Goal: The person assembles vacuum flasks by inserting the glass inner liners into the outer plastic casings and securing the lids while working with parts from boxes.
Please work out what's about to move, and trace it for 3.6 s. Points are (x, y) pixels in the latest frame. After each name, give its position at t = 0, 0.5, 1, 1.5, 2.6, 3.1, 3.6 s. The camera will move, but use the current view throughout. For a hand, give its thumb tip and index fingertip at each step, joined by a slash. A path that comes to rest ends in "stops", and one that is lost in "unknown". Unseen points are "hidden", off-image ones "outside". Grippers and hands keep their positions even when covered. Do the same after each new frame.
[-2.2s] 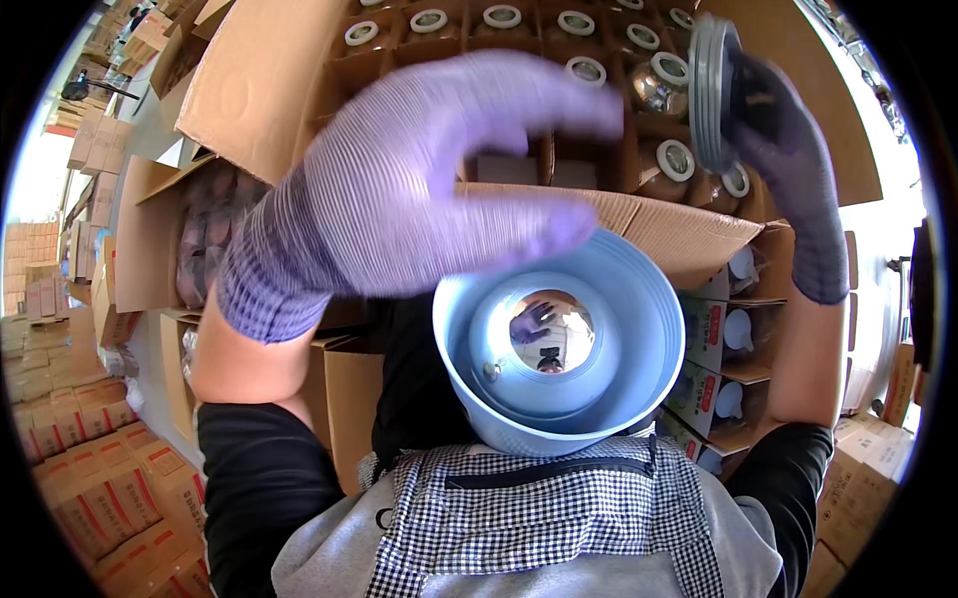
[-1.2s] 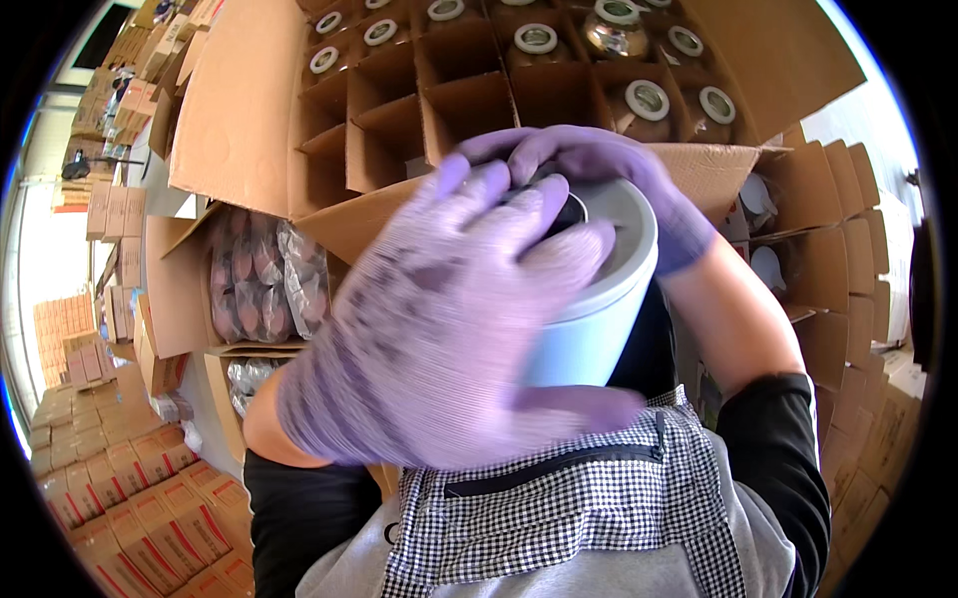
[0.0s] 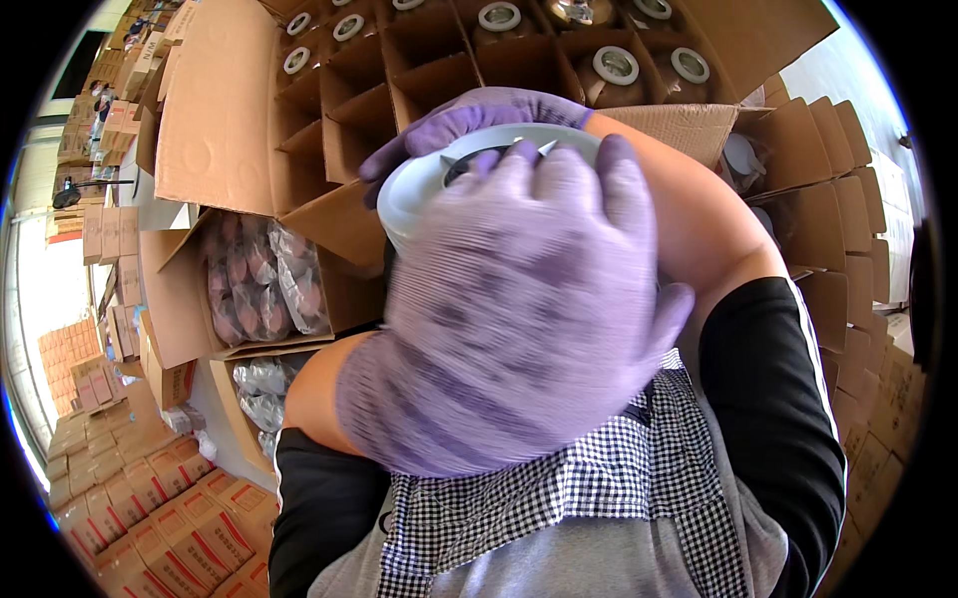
light blue flask casing: (401, 242) (500, 318) (501, 296) (502, 307) (540, 298) (511, 311) (492, 320)
grey base cap with black centre: (479, 172) (462, 196) (473, 171) (472, 189) (525, 157) (512, 185) (464, 206)
left hand: (632, 279)/(598, 149) (272, 219)/(438, 132) (388, 199)/(418, 116) (355, 241)/(402, 109) (583, 292)/(540, 160) (496, 284)/(465, 174) (441, 304)/(421, 226)
right hand: (419, 144)/(387, 166) (554, 179)/(481, 155) (557, 90)/(490, 125) (569, 121)/(473, 127) (596, 86)/(511, 119) (639, 120)/(552, 156) (617, 198)/(546, 180)

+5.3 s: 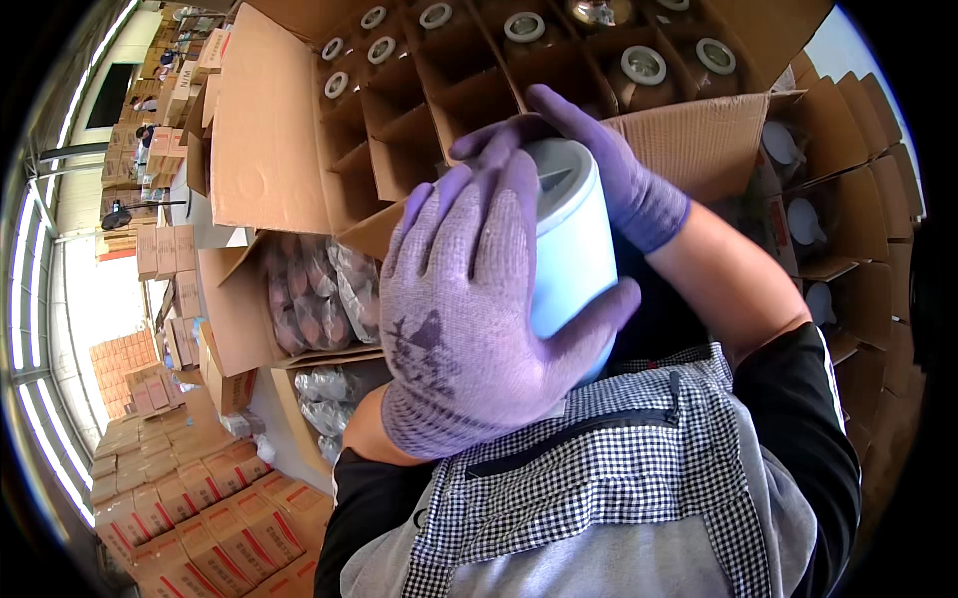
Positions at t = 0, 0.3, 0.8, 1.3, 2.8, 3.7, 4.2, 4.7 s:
light blue flask casing: (573, 277) (522, 350) (537, 336) (541, 326) (530, 348) (636, 310) (697, 365) (673, 367)
grey base cap with black centre: (557, 179) (480, 263) (504, 244) (510, 235) (517, 257) (734, 266) hidden hidden
left hand: (601, 285)/(525, 164) (432, 349)/(448, 276) (472, 338)/(469, 265) (516, 355)/(492, 261) (440, 341)/(487, 288) (533, 292)/(496, 198) (636, 282)/(619, 276) (586, 269)/(584, 258)
right hand: (532, 116)/(491, 141) (595, 299)/(540, 224) (595, 223)/(559, 206) (569, 154)/(530, 196) (617, 212)/(590, 225) (737, 245)/(715, 230) (804, 360)/(808, 317) (792, 375)/(794, 355)

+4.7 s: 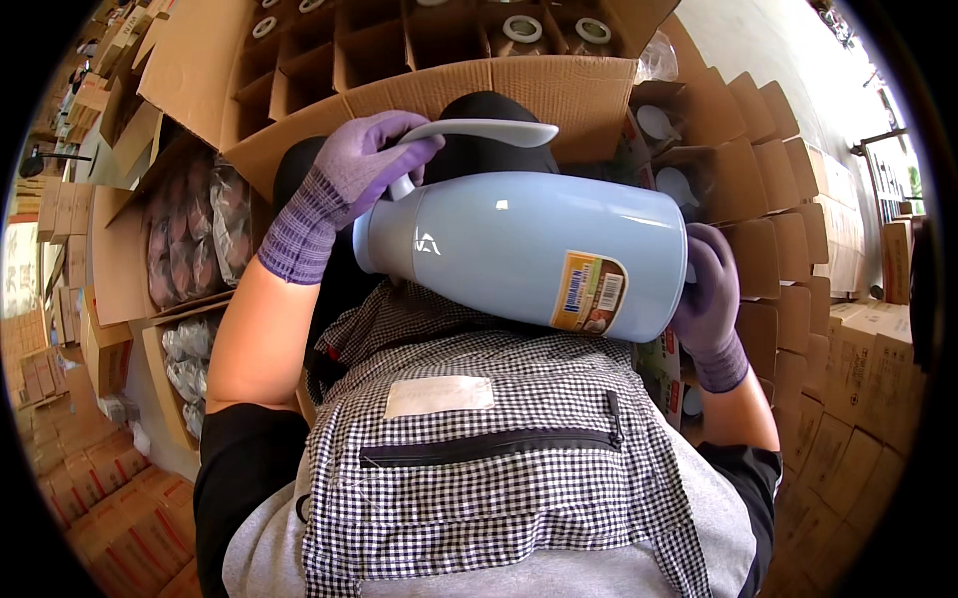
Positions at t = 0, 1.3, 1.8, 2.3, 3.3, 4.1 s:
light blue flask casing: (524, 251) (493, 256) (499, 243) (520, 201) (305, 194) (335, 215)
grey base cap with black centre: hidden (607, 283) hidden hidden (341, 117) (404, 135)
left hand: (437, 143)/(439, 147) (381, 172)/(391, 166) (365, 185)/(367, 160) (361, 254)/(373, 198) (248, 317)/(252, 315) (364, 141)/(372, 115)
right hand: (661, 277)/(660, 254) (619, 276)/(615, 251) (617, 260)/(600, 244) (619, 225)/(616, 185) (322, 115)/(359, 82) (405, 93)/(395, 96)

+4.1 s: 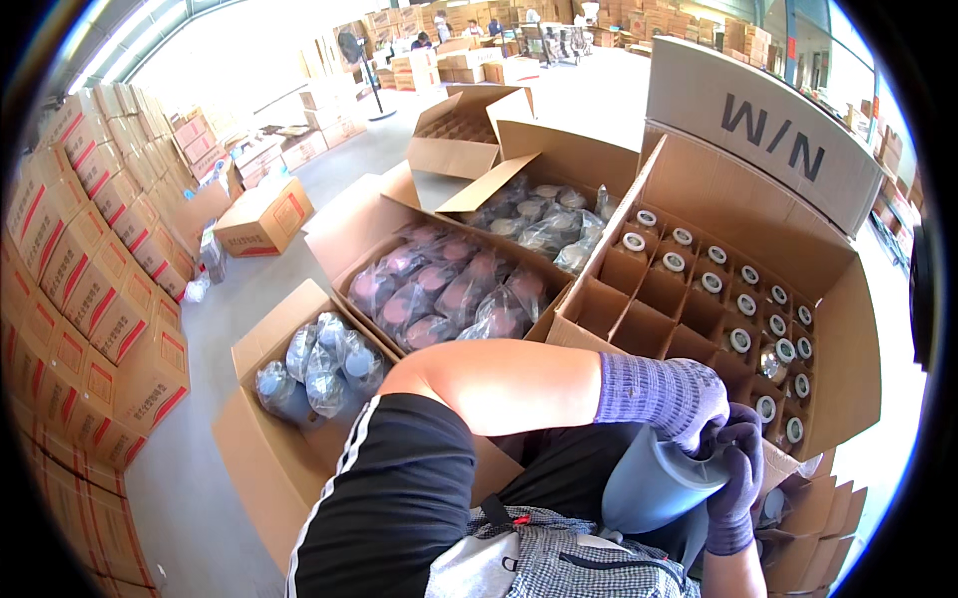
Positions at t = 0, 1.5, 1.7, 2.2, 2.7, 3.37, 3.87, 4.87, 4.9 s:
light blue flask casing: (654, 486) (672, 471) (684, 475) (661, 467) (708, 466) (708, 466) (708, 466) (673, 517) (676, 514)
grey base cap with black centre: (692, 456) (735, 417) (744, 420) (722, 424) (685, 432) (685, 432) hidden hidden hidden
clear plastic bag: (326, 389) (326, 389) (326, 379) (412, 323) (791, 265) (732, 347) (717, 419) (697, 486) (704, 484)
left hand: (688, 453)/(696, 437) (363, 379)/(351, 379) (327, 389)/(321, 391) (400, 307)/(419, 310) (827, 132)/(824, 144) (673, 347)/(676, 346) (608, 511)/(613, 501) (554, 540)/(554, 530) (556, 535)/(555, 526)
right hand: (731, 455)/(721, 445) (738, 437)/(744, 419) (758, 438)/(756, 423) (726, 418)/(730, 405) (747, 319)/(764, 275) (741, 384)/(734, 373) (684, 543)/(682, 530) (620, 529)/(613, 523) (624, 520)/(622, 514)

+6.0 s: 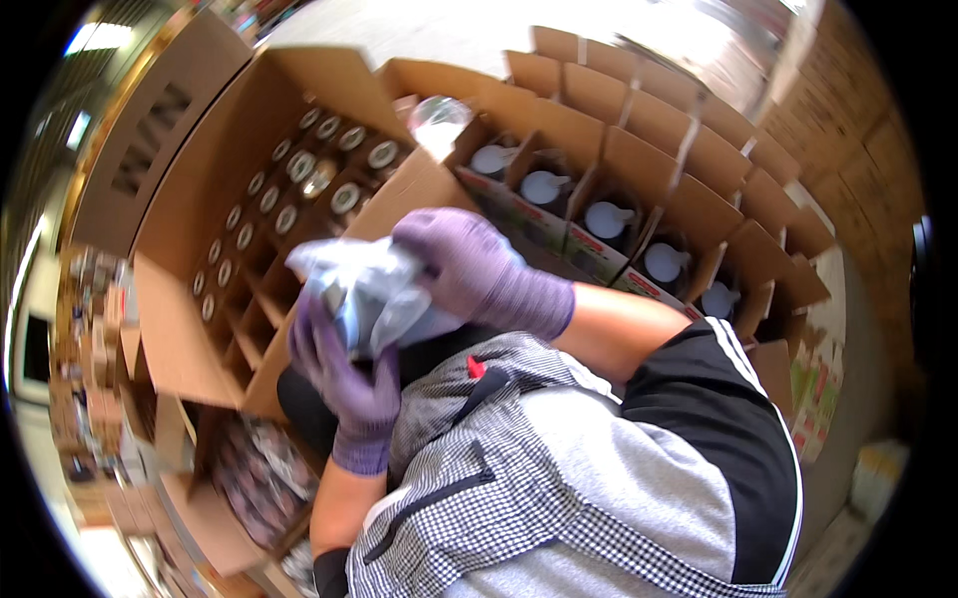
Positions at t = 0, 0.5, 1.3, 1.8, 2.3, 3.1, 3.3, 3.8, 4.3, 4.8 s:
light blue flask casing: (392, 299) (649, 73) (506, 48) (498, 82) hidden hidden hidden hidden hidden hidden
clear plastic bag: (374, 287) (639, 110) (527, 61) (520, 101) hidden hidden hidden hidden hidden hidden
light blue flask casing: (344, 575) (344, 575) (344, 575) (344, 575) (344, 575) (344, 575) (341, 575) (360, 575) (250, 465) (328, 348)
grey base cap with black centre: hidden hidden hidden hidden hidden hidden hidden hidden (234, 376) (277, 296)
left hand: (392, 336)/(318, 293) (368, 341)/(334, 298) (386, 362)/(363, 327) (384, 361)/(361, 330) (384, 348)/(363, 312) (343, 571)/(340, 588) (354, 568)/(347, 582) (376, 574)/(377, 596) (342, 518)/(311, 515) (288, 351)/(261, 331)
right hand: (415, 273)/(397, 246) (715, 65)/(689, 36) (519, 7)/(518, 2) (518, 50)/(511, 46) (537, 92)/(536, 94) (408, 167)/(394, 159) (388, 302)/(371, 288) (434, 353)/(437, 334) (268, 425)/(216, 382) (299, 275)/(308, 271)

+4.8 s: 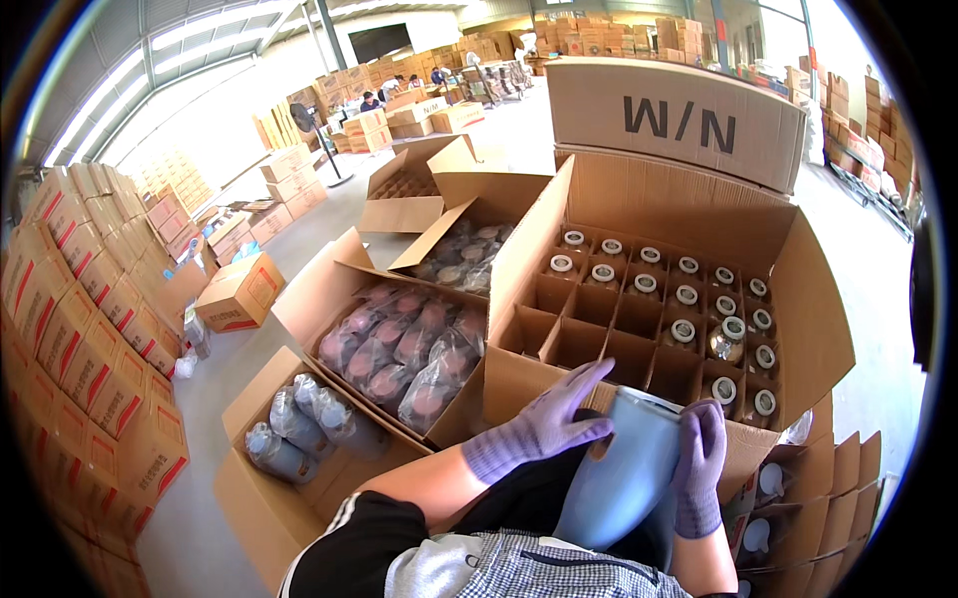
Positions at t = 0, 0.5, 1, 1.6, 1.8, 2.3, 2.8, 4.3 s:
light blue flask casing: (621, 471) (621, 464) (626, 460) (655, 456) (651, 470) (651, 425) stops
grey base cap with black centre: (653, 401) (682, 436) (683, 445) (693, 431) (691, 430) (684, 336) (679, 316) (749, 396)
silvered glass liner: (602, 278) (602, 278) (602, 278) (602, 278) (602, 278) (602, 278) (602, 278) (662, 256)
left hand: (607, 433)/(607, 384) (634, 429)/(669, 374) (645, 412)/(682, 378) (576, 411)/(686, 378) (545, 406)/(654, 409) (670, 312)/(678, 307) (685, 337)/(686, 310) (597, 208)/(611, 217)
right hand: (683, 422)/(685, 427) (709, 424)/(696, 396) (706, 425)/(685, 402) (716, 407)/(699, 384) (706, 412)/(706, 381) (694, 340)/(716, 287) (683, 346)/(711, 302) (715, 357)/(719, 316)

